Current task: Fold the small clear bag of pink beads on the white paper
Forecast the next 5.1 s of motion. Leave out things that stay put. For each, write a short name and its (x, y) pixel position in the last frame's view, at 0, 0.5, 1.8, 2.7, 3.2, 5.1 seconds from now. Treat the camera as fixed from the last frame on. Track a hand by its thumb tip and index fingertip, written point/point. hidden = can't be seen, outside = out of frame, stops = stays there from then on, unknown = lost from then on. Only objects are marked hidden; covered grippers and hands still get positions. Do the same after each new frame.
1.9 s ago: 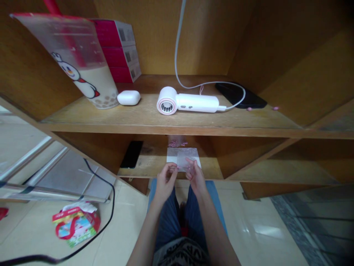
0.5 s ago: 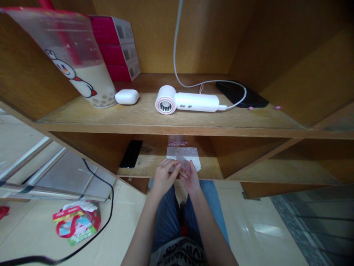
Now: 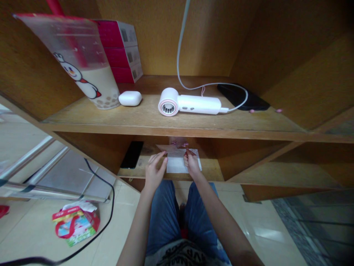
small clear plastic bag: (175, 151) (156, 152) (152, 151) stops
small clear plastic bag: hidden hidden hidden (175, 142) (174, 144) (161, 151)
left hand: (166, 160)/(167, 153) (162, 165)/(159, 155) (180, 151)/(180, 147) (192, 147)/(190, 147) (174, 143)/(174, 140) (158, 160)/(158, 157)
right hand: (187, 148)/(186, 156) (181, 154)/(182, 156) (181, 155)/(182, 153) (182, 156)/(183, 156) (181, 155)/(181, 153) (178, 155)/(181, 152)

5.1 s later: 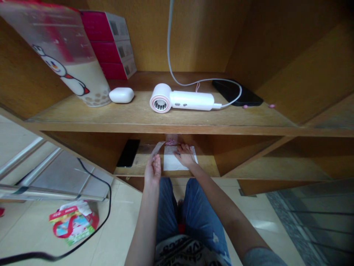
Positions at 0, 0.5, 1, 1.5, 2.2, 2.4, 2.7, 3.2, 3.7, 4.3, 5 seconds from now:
small clear plastic bag: (157, 149) (167, 152) (170, 153) (173, 155) (175, 160) (174, 160) (174, 161) (174, 162) (175, 158) (172, 157) (169, 159)
left hand: (154, 158)/(154, 155) (160, 157)/(160, 155) (164, 156)/(164, 157) (167, 157)/(161, 152) (175, 160)/(176, 165) (173, 162)/(173, 166) (171, 163)/(171, 169) (175, 163)/(176, 167) (165, 158)/(167, 156) (167, 163)/(167, 156) (163, 159)/(166, 156)
right hand: (175, 153)/(177, 149) (181, 147)/(181, 147) (180, 151)/(179, 153) (179, 155)/(178, 156) (177, 159)/(176, 161) (178, 158)/(176, 160) (180, 157)/(179, 157) (177, 161)/(170, 160) (185, 153)/(177, 153) (182, 153)/(176, 151) (178, 157)/(177, 164)

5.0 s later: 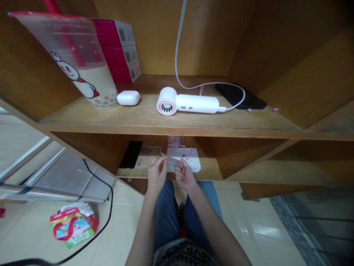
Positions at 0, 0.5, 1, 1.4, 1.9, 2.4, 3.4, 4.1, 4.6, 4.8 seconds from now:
small clear plastic bag: (172, 161) (152, 146) (155, 149) (155, 150) (153, 149) stops
left hand: (166, 161)/(169, 158) (144, 152)/(145, 150) (147, 153)/(150, 151) (149, 153)/(150, 150) (167, 151)/(163, 146) (164, 151)/(164, 148) (173, 142)/(172, 142) (180, 144)/(180, 142) (182, 144)/(182, 143) (180, 142)/(181, 141)
right hand: (181, 159)/(180, 166) (186, 149)/(186, 152) (185, 151)/(185, 153) (184, 151)/(186, 153) (184, 152)/(185, 152) (184, 152)/(184, 150) (192, 146)/(191, 148) (194, 144)/(190, 148) unknown

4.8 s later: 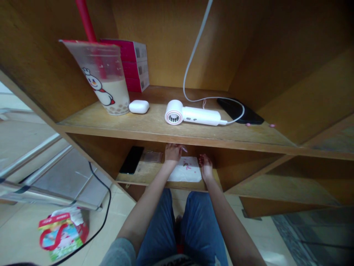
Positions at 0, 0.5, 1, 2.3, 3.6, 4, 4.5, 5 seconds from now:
small clear plastic bag: (180, 149) (184, 169) (181, 165) (184, 174) (186, 174) (183, 175) (181, 174) (179, 169)
left hand: (182, 150)/(182, 149) (173, 159)/(173, 159) (171, 162)/(170, 164) (187, 175)/(184, 178) (182, 176)/(182, 180) (181, 173)/(180, 177) (181, 173)/(183, 174) (171, 168)/(172, 165)
right hand: (205, 155)/(200, 155) (187, 172)/(185, 167) (189, 170)/(187, 173) (186, 173)/(184, 177) (191, 174)/(189, 174) (184, 177)/(181, 173) (180, 178)/(179, 170) (184, 173)/(183, 165)

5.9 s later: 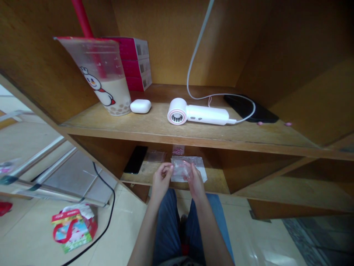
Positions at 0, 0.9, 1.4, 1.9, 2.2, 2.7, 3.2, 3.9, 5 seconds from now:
small clear plastic bag: (180, 168) (175, 170) (175, 170) (174, 166) (158, 156) (158, 154) (158, 155) hidden (156, 154)
left hand: (173, 168)/(173, 167) (172, 170)/(171, 163) (169, 169)/(172, 165) (168, 169)/(169, 166) (151, 160)/(151, 157) (151, 157)/(152, 153) (166, 159)/(162, 147) unknown
right hand: (192, 163)/(183, 162) (183, 164)/(178, 163) (182, 167)/(180, 171) (187, 164)/(185, 171) (195, 158)/(193, 161) (194, 159)/(195, 160) stops

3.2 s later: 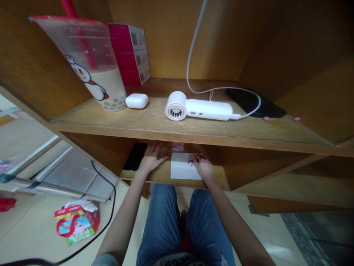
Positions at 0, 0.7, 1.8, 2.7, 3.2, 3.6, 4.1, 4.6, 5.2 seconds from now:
small clear plastic bag: hidden hidden hidden hidden hidden (172, 145) (184, 161) (195, 166) (191, 174)
right hand: (193, 156)/(194, 158) (193, 157)/(194, 158) (194, 158)/(195, 159) (196, 156)/(196, 156) (206, 151)/(201, 154) (205, 150)/(200, 154) (194, 159)/(190, 161) (197, 173)/(195, 173) (191, 177)/(189, 179)

